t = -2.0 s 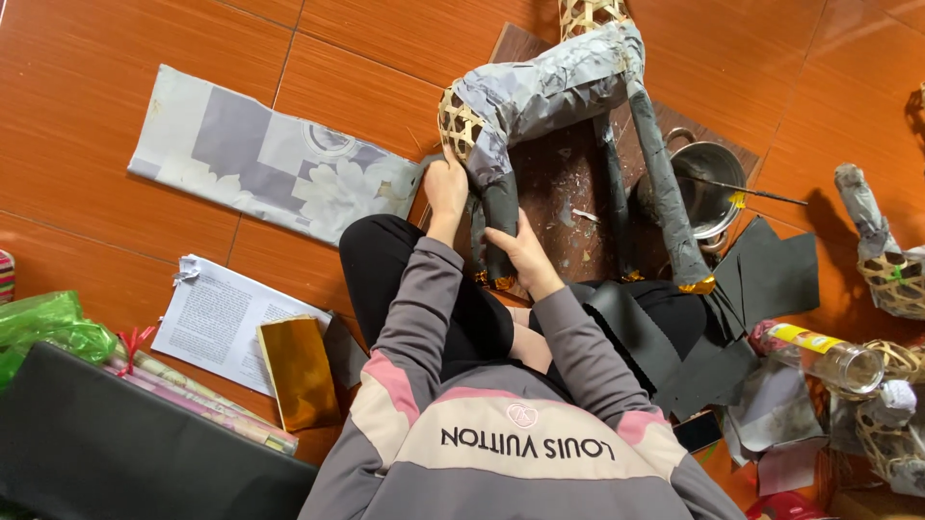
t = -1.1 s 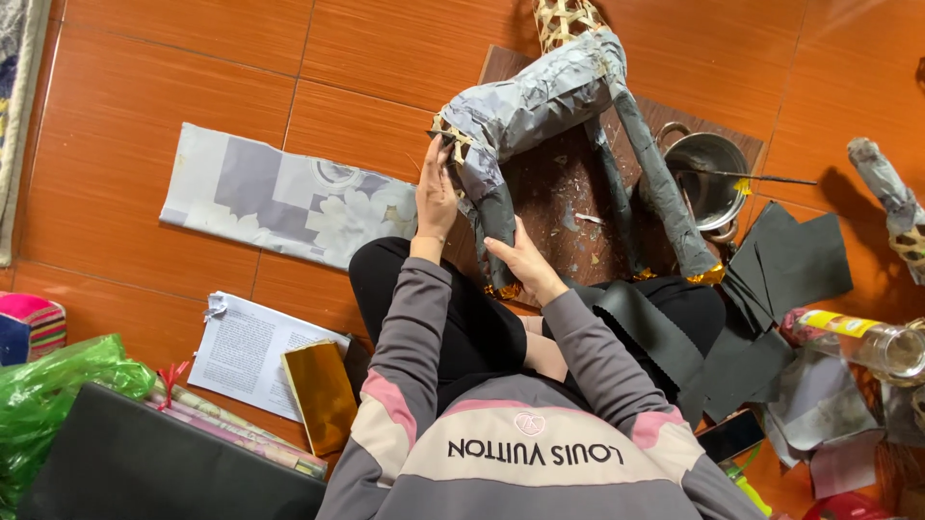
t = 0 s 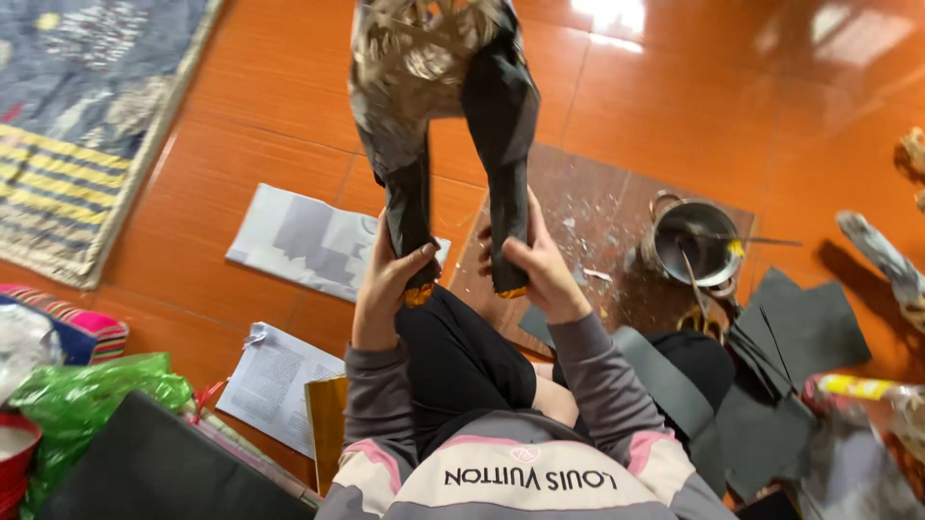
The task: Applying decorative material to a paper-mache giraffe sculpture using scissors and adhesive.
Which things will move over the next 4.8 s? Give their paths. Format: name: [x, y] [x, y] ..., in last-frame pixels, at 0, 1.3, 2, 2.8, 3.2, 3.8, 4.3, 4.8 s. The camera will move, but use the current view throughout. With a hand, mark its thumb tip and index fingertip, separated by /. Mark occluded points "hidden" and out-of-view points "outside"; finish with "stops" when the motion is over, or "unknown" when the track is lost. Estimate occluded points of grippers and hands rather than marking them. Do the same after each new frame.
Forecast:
paper-mache giraffe sculpture with bamboo frame: [441, 79] [420, 159] stops
dark gray paper strip: [658, 378] [658, 378] [613, 360] [582, 370] [576, 367] [584, 366] [595, 342] [587, 336]
left hand: [434, 246]/[404, 197] [475, 311]/[491, 299] [622, 344]/[642, 306] [603, 339]/[606, 328] [594, 338]/[591, 338] [562, 328]/[565, 318] [544, 310]/[547, 302] [540, 310]/[546, 302]
right hand: [500, 242]/[517, 183] [620, 319]/[636, 297] [637, 338]/[640, 310] [615, 338]/[612, 340] [602, 332]/[601, 338] [657, 357]/[659, 357] [737, 491]/[705, 453] [653, 333]/[657, 336]

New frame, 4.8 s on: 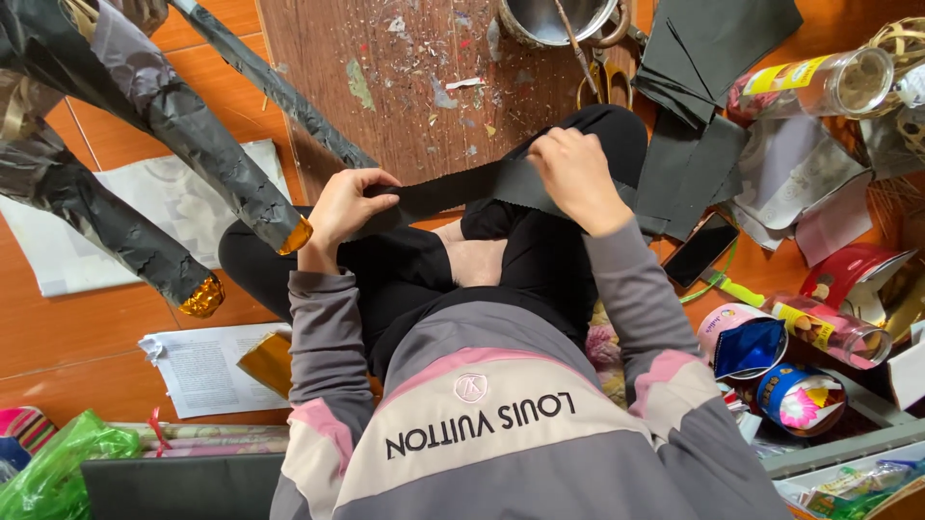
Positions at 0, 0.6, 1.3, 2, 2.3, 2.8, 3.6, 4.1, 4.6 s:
dark gray paper strip: [477, 183] [498, 181] [510, 206] [512, 217] [511, 233] [479, 168] [418, 165] [390, 181] [395, 152]
dark gray paper strip offcut: hidden hidden hidden hidden hidden [540, 231] [465, 218] [498, 165] [763, 172]
left hand: [398, 201]/[401, 186] [487, 189]/[494, 161] [526, 216]/[517, 197] [515, 213]/[513, 203] [495, 228]/[484, 224] [454, 167]/[463, 164] [399, 173]/[409, 176] [371, 170]/[381, 168] [383, 145]/[385, 134]
right hand: [529, 170]/[534, 173] [532, 183]/[532, 173] [525, 201]/[523, 193] [523, 209]/[519, 209] [535, 210]/[532, 212] [563, 152]/[558, 150] [463, 202]/[467, 136] [529, 173]/[526, 147] [728, 209]/[781, 182]

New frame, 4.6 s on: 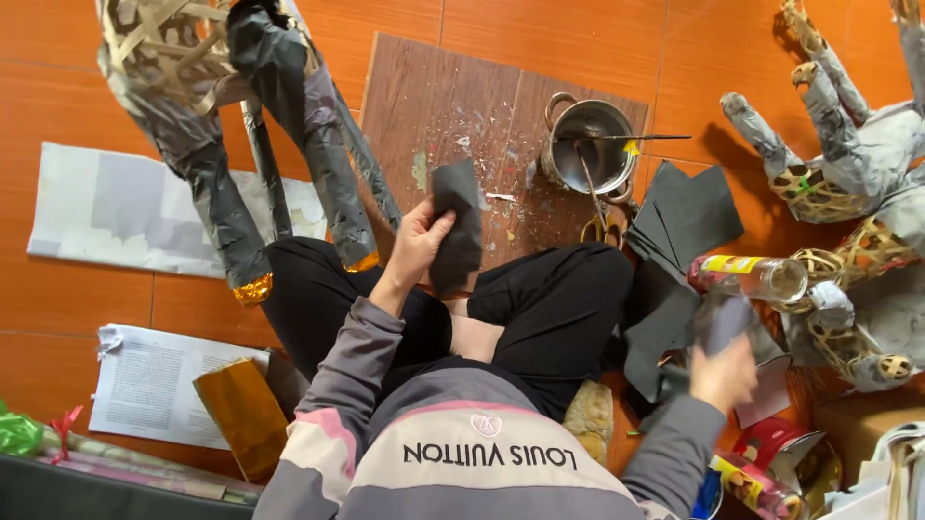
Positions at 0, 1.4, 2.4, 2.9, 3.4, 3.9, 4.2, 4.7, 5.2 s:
dark gray paper strip: [457, 220] [471, 190] [471, 186] [466, 191] [468, 196] [491, 183] [495, 172] [488, 165] [494, 172]
dark gray paper strip offcut: [720, 325] [665, 393] [665, 393] [665, 393] [665, 393] [665, 393] [665, 393] [665, 393] hidden
wooden glue stick: [591, 188] [583, 187] [497, 186] [528, 136] [499, 205] [555, 256] [540, 265] [532, 272] [568, 188]
left hand: [453, 211]/[457, 204] [446, 253]/[438, 238] [460, 260]/[443, 247] [462, 260]/[447, 250] [455, 261]/[453, 260] [506, 212]/[508, 204] [501, 200]/[504, 201] [490, 192]/[496, 192] [512, 200]/[507, 181]
right hand: [694, 345]/[735, 333] [600, 215]/[596, 206] [516, 224]/[512, 204] [528, 169]/[527, 148] [505, 244]/[502, 235] [559, 291]/[563, 273] [558, 307]/[557, 293] [556, 306]/[551, 294] [572, 220]/[571, 201]

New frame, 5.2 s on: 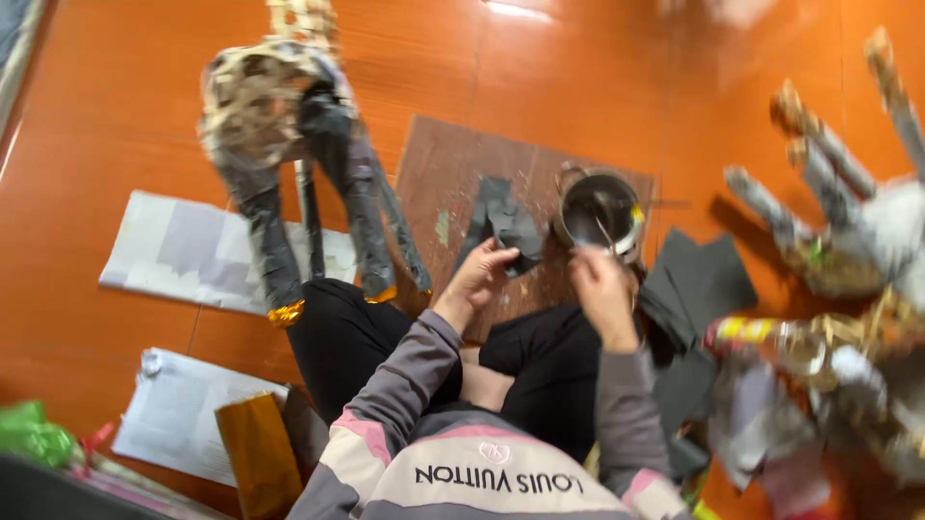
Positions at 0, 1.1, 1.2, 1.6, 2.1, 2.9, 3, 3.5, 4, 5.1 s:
dark gray paper strip: [509, 224] [384, 339] [377, 330] [316, 165] [303, 177] [307, 168] [310, 168] [306, 164] [259, 173] [277, 180]
wooden glue stick: [572, 238] [606, 257] stops
left hand: [523, 248]/[520, 232] [277, 358]/[275, 350] [295, 343]/[291, 341] [224, 219]/[221, 221] [184, 213]/[187, 218] [254, 186]/[253, 175] [250, 186]/[260, 173] [255, 179]/[261, 174] [220, 169]/[206, 171] [208, 153]/[199, 145]
right hand: [577, 268]/[576, 251] [468, 328]/[464, 319] [422, 310]/[420, 312] [309, 142]/[313, 139] [336, 134]/[334, 132] [310, 157]/[310, 153] [311, 155]/[311, 152] [283, 163]/[287, 166] [198, 133]/[206, 139] [249, 156]/[247, 105]

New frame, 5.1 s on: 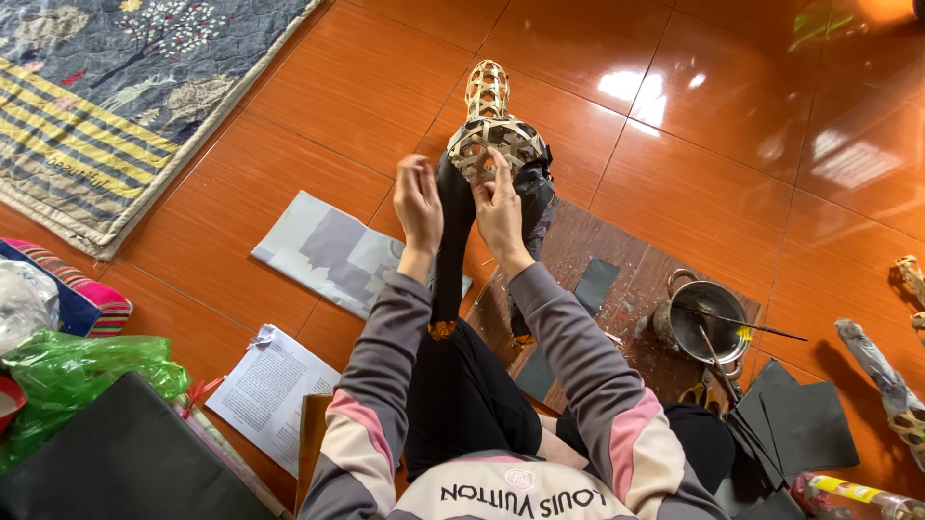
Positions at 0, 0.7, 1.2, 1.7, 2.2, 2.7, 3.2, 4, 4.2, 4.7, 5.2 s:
paper-mache giraffe sculpture with bamboo frame: [494, 170] [494, 170] [494, 170] [503, 174] [516, 169] stops
dark gray paper strip: [455, 202] [449, 199] [445, 207] [454, 205] [436, 200] stops
dark gray paper strip: [585, 300] [585, 300] [585, 300] [585, 300] [585, 300] [715, 285] [706, 283] [678, 258] [675, 269] [681, 268] [640, 262]
wooden glue stick: [715, 361] [715, 361] [715, 361] [715, 361] [715, 361] [743, 352] [675, 339] [618, 324] [620, 287] [625, 304] [583, 358]
left hand: [435, 168]/[432, 159] [430, 153]/[433, 157] [407, 183]/[416, 163] [451, 314]/[439, 271] [521, 360]/[530, 362] [551, 385]/[539, 353] [560, 378]/[543, 362] [559, 371]/[553, 368] [556, 373]/[552, 370] stops
right hand: [472, 177]/[490, 140] [468, 173]/[482, 138] [470, 174]/[479, 142] [510, 327]/[538, 279] [608, 357]/[610, 341] [731, 368]/[731, 366] [667, 375]/[667, 364] [630, 356]/[629, 337] [634, 324]/[631, 305] [628, 346]/[632, 325] [606, 396]/[601, 373]

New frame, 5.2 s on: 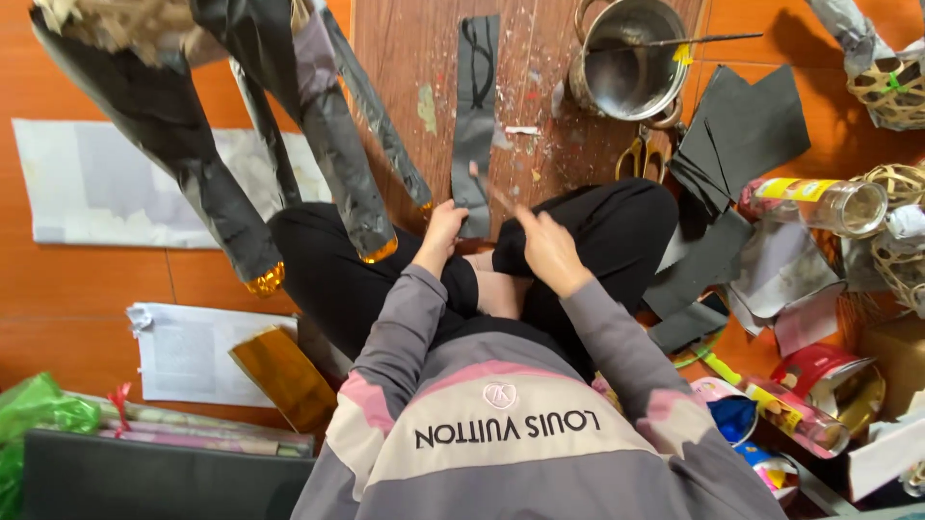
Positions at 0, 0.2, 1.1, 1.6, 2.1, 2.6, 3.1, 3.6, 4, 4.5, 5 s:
paper-mache giraffe sculpture with bamboo frame: [202, 58] [202, 58] [202, 58] [202, 58] [140, 22] [189, 127] [203, 95] [194, 105] [199, 101] [192, 100] [178, 128]
dark gray paper strip: [144, 101] [144, 101] [144, 101] [144, 101] [129, 81] [185, 153] [195, 139] [197, 151] [196, 147] [183, 146] [169, 172]
dark gray paper strip: [473, 127] [473, 127] [469, 120] [480, 143] [486, 155] [411, 144] [384, 164] [286, 173] [277, 167] [259, 179] [316, 129]
wooden glue stick: [496, 192] [503, 139] [552, 216] [646, 124] stops
left hand: [471, 207]/[473, 202] [473, 205]/[475, 197] [458, 189]/[462, 180] [482, 162]/[472, 136] [315, 174]/[351, 155] [322, 229]/[396, 205] [270, 168]/[331, 132] [292, 179]/[333, 164] [252, 182]/[295, 157] [245, 186]/[308, 184] [301, 173]/[264, 118]
right hand: [531, 226]/[519, 203] [528, 198]/[520, 168] [572, 240]/[560, 228] [497, 189]/[503, 171] [535, 165]/[533, 148] [425, 161]/[416, 139] [413, 189]/[404, 170] [285, 185]/[295, 183] [305, 214]/[266, 192] [294, 201]/[294, 171] [350, 193]/[338, 154]

